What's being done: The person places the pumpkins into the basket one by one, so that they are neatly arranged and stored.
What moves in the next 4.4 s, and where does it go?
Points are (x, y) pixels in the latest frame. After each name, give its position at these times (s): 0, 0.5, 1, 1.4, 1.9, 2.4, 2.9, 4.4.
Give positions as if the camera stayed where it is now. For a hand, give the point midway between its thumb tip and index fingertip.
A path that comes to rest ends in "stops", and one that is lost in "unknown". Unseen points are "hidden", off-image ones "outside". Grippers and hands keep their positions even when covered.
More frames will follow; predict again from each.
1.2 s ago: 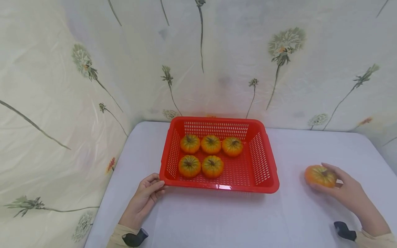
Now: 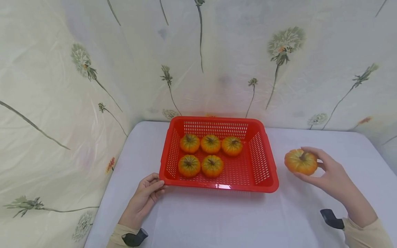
small orange pumpkin: (301, 162) (290, 156) (274, 154) (262, 155) (250, 156) (239, 159) (235, 160) (232, 165)
right hand: (301, 160) (290, 155) (274, 154) (263, 155) (252, 157) (242, 159) (238, 158) (233, 164)

